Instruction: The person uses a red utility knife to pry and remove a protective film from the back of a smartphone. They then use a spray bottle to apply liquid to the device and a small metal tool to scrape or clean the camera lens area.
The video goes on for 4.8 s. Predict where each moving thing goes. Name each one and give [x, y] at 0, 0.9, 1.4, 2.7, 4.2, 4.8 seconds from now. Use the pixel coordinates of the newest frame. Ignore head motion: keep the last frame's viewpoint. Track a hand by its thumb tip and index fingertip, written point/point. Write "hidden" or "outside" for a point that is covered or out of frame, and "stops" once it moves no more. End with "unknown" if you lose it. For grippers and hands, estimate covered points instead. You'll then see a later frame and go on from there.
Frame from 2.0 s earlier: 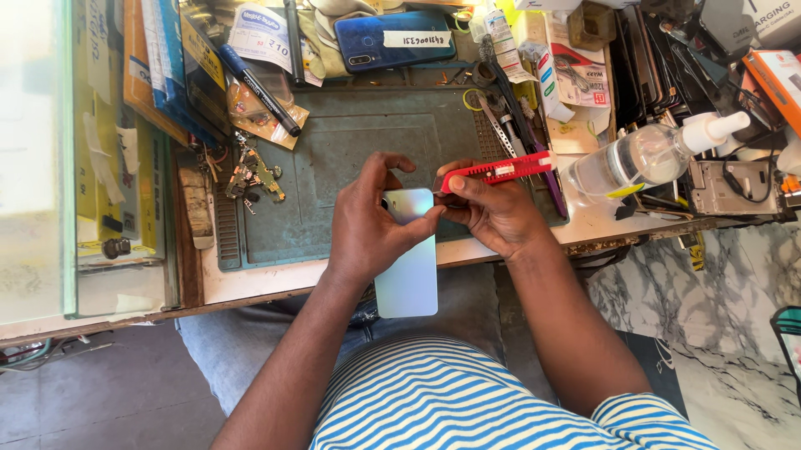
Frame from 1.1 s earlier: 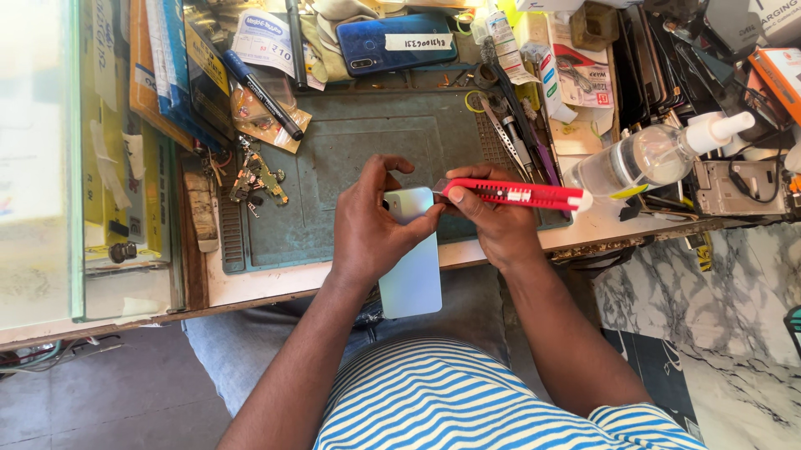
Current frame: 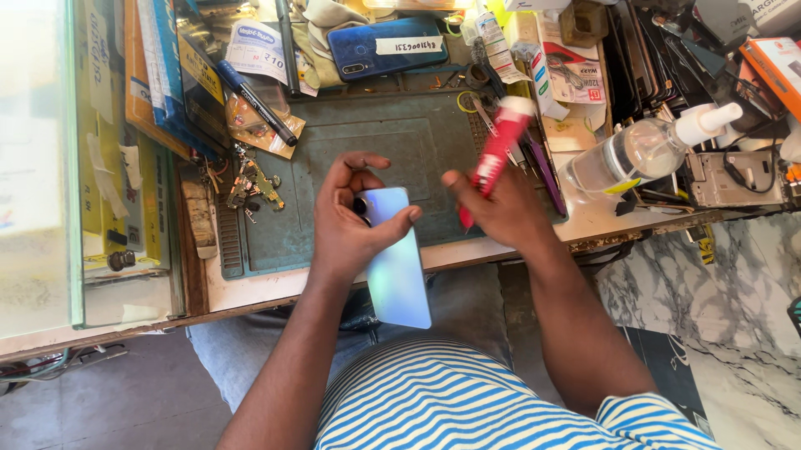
light blue smartphone: [396, 257] [401, 243] [403, 242] [415, 247] [413, 249] [414, 254]
red utility knife: [493, 162] [424, 146] stops
thin metal pin tool: hidden hidden [489, 106] [433, 184] stops
left hand: [417, 212]/[383, 165] [415, 193]/[377, 160] [419, 196]/[383, 160] [446, 207]/[398, 152] [437, 206]/[406, 154] [445, 212]/[405, 154]
right hand: [446, 176]/[469, 203] [492, 124]/[498, 114] [499, 86]/[497, 98] [437, 184]/[439, 191] [435, 189]/[437, 189] [444, 189]/[440, 189]

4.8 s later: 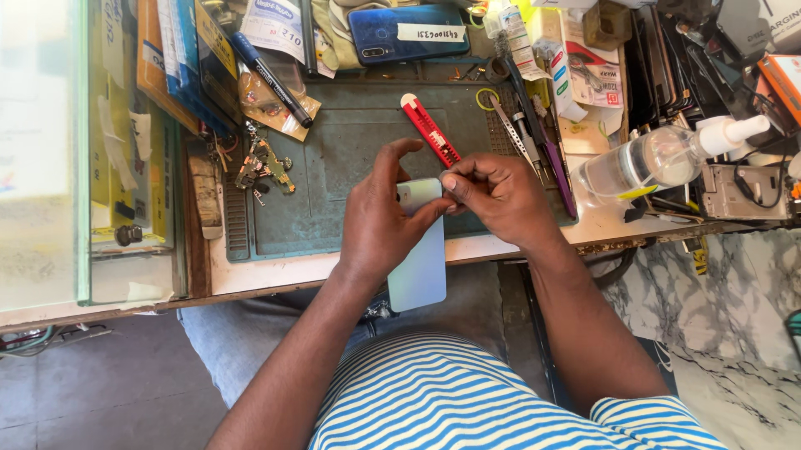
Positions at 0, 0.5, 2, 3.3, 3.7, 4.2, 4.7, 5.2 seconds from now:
thin metal pin tool: [443, 180] [443, 184] [443, 187] [443, 187] [444, 189] [441, 193] [453, 186] [430, 199]
left hand: [451, 204]/[414, 142] [449, 208]/[415, 143] [448, 211]/[417, 154] [454, 216]/[422, 158] [458, 219]/[427, 155] [457, 229]/[428, 153] [455, 222]/[421, 151] [434, 202]/[390, 141]
right hand: [450, 181]/[446, 181] [449, 188]/[444, 187] [447, 192]/[446, 193] [446, 189]/[446, 192] [448, 192]/[446, 194] [446, 195]/[446, 195] [459, 188]/[456, 186] [443, 205]/[434, 201]

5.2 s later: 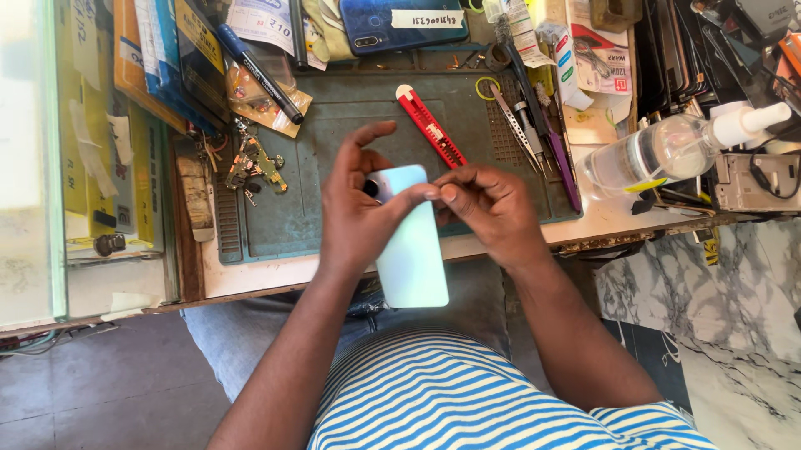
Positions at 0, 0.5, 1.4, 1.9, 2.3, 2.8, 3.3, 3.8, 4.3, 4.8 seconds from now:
light blue smartphone: [407, 238] [405, 215] [414, 208] stops
braided charging cable: hidden hidden hidden hidden hidden hidden [516, 276] [532, 311] [415, 298] [447, 298]
left hand: [439, 188]/[391, 124] [397, 155]/[350, 109] [374, 171]/[336, 99] [382, 170]/[338, 76] [396, 202]/[327, 111] [238, 246]/[336, 149] [372, 283]/[301, 198] [429, 335]/[445, 307] [327, 265]/[355, 270] [399, 300]/[404, 302]
right hand: [448, 192]/[439, 187] [430, 198]/[425, 182] [557, 229]/[557, 229] [515, 241]/[523, 231] [518, 235]/[518, 227] [512, 224]/[512, 222] [490, 292]/[476, 290] [505, 338]/[479, 318] [464, 300]/[455, 290] [494, 311]/[481, 285]

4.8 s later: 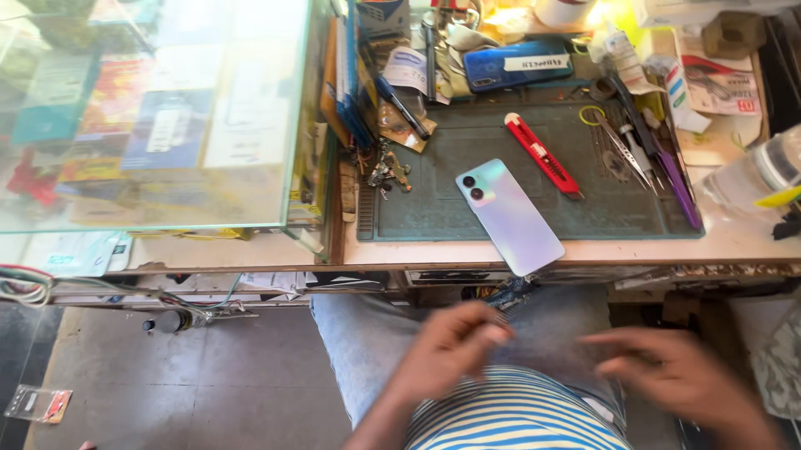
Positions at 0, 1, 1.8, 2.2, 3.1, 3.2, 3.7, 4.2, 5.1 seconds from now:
light blue smartphone: [509, 217] [509, 217] [509, 217] [509, 217] [534, 249] [525, 251] [502, 321] [514, 344] [519, 341]
braided charging cable: [551, 344] [574, 306] [527, 322] [583, 270] [580, 259] [573, 270] [571, 269] [550, 307] [553, 314]
left hand: [500, 331]/[505, 336] [468, 319]/[457, 320] [535, 335]/[515, 258] [505, 285]/[495, 268] [525, 285]/[516, 258] [514, 295]/[508, 259] [510, 361]/[491, 294] [521, 397]/[502, 334] [529, 389]/[509, 331]
right hand: [606, 372]/[591, 341] [720, 312]/[670, 309] [536, 332]/[534, 319] [588, 263]/[586, 266] [590, 251]/[585, 250] [586, 270]/[579, 267] [578, 283]/[573, 259] [563, 328]/[560, 311] [560, 339]/[559, 324]

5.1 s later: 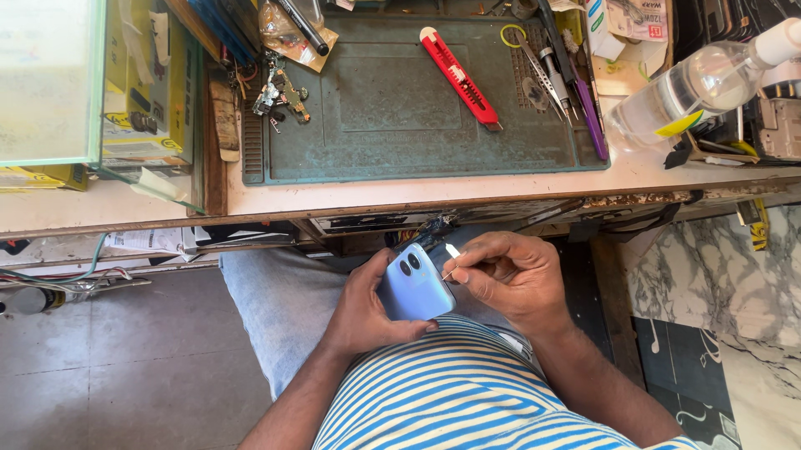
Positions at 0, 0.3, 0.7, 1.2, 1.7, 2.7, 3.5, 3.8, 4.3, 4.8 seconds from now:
light blue smartphone: [414, 286] [415, 286] [413, 285] [383, 248] [362, 80] [358, 82] [456, 120] [459, 120] [463, 115] [466, 116]
red utility knife: [459, 79] [459, 79] [459, 79] [459, 79] [459, 79] [587, 67] [628, 30] stops
braided charging cable: [454, 254] [454, 255] [447, 259] [637, 243] hidden hidden hidden hidden hidden hidden
left hand: [434, 328]/[415, 274] [436, 328]/[419, 269] [433, 327]/[419, 264] [411, 297]/[380, 231] [405, 111]/[368, 58] [386, 101]/[376, 62] [461, 161]/[428, 78] [462, 162]/[432, 77] [464, 161]/[433, 73] [470, 161]/[439, 77]
right hand: [461, 278]/[460, 263] [462, 282]/[459, 268] [454, 282]/[452, 272] [648, 261]/[644, 247] [499, 155]/[511, 130] [579, 124]/[592, 120] [516, 109]/[509, 104] [511, 115]/[515, 107] [520, 93]/[518, 97] [528, 90]/[525, 95]

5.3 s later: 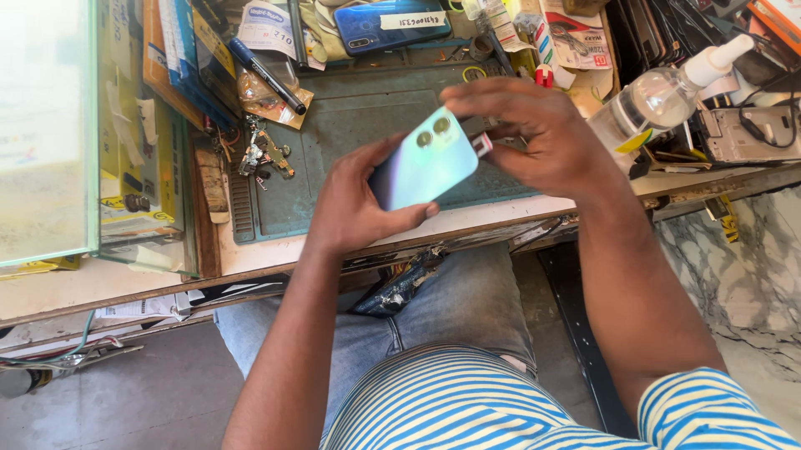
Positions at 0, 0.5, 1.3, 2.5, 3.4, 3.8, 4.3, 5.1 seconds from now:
light blue smartphone: [423, 162] [406, 136] [417, 150] [342, 108] [412, 141] [432, 164] [436, 183] [373, 164]
small SIM card tray: [482, 145] [456, 69] [468, 91] [411, 78] stops
left hand: [430, 213]/[407, 138] [370, 149]/[387, 114] [384, 145]/[391, 131] [302, 98]/[302, 73] [383, 164]/[385, 139] [405, 195]/[431, 168] [416, 221]/[445, 188] [358, 194]/[384, 172]
right hand: [487, 149]/[462, 112] [457, 109]/[458, 92] [483, 78]/[480, 79] [400, 56]/[408, 59] [474, 128]/[468, 105] [488, 161]/[495, 118] [466, 208]/[461, 129] [500, 137]/[482, 109]

